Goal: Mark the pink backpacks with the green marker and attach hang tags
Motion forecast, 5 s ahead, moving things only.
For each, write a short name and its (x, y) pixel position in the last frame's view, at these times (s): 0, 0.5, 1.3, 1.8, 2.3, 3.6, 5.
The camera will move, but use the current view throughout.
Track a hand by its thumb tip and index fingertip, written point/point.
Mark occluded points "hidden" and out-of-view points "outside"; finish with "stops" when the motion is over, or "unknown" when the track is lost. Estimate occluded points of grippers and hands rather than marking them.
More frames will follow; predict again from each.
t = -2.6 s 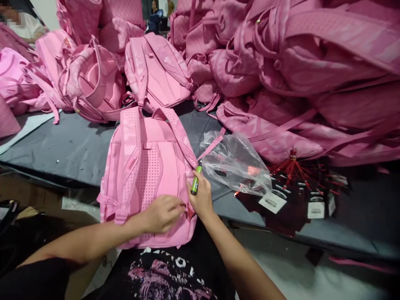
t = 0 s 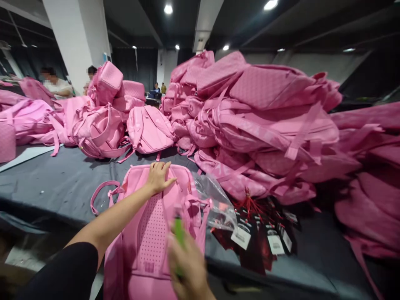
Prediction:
pink shark-mouth backpack: (156, 232) (152, 237) (154, 223) (152, 216) (150, 209) (148, 206) (150, 203)
green marker: (179, 242) (186, 234) (186, 225) (194, 221) (197, 222) (191, 209) (192, 208)
left hand: (175, 177)/(170, 163) (178, 205)/(179, 201) (172, 206)/(171, 195) (174, 213)/(173, 207) (176, 214)/(173, 209) (174, 213)/(170, 207) (174, 213)/(171, 205)
right hand: (184, 249)/(176, 234) (183, 239)/(180, 227) (183, 232)/(182, 218) (181, 216)/(184, 215) (182, 214)/(184, 216) (177, 206)/(179, 209) (178, 206)/(180, 207)

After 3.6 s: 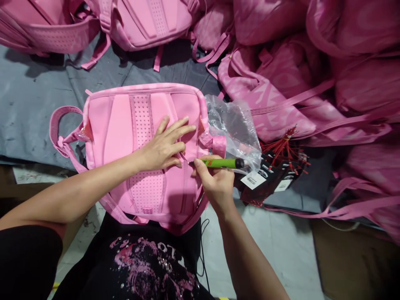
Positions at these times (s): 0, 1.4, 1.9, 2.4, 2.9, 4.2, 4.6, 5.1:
pink shark-mouth backpack: (145, 154) (148, 149) (153, 170) (151, 218) (171, 227) (170, 199) (175, 196) (177, 193)
green marker: (219, 163) (219, 161) (214, 160) (256, 255) (215, 207) (197, 154) (197, 159) (236, 199)
left hand: (185, 163)/(179, 152) (186, 163)/(181, 152) (182, 157)/(183, 148) (190, 209)/(180, 180) (195, 152)/(227, 119) (177, 150)/(199, 119) (179, 158)/(210, 125) (183, 156)/(198, 119)
right hand: (195, 157)/(196, 159) (195, 157)/(197, 156) (197, 155)/(195, 156) (220, 211)/(235, 187) (199, 187)/(199, 176) (203, 157)/(204, 138) (196, 162)/(202, 142) (219, 185)/(224, 173)

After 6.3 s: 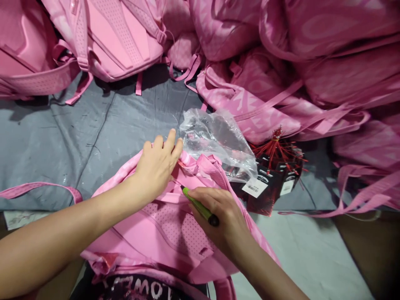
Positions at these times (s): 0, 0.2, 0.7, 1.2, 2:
green marker: (200, 206) (202, 204) (189, 197) (192, 199) (196, 200)
right hand: (194, 202)/(186, 197) (194, 202)/(186, 197) (181, 196)/(178, 191) (182, 194)/(180, 192) (186, 195)/(180, 190)

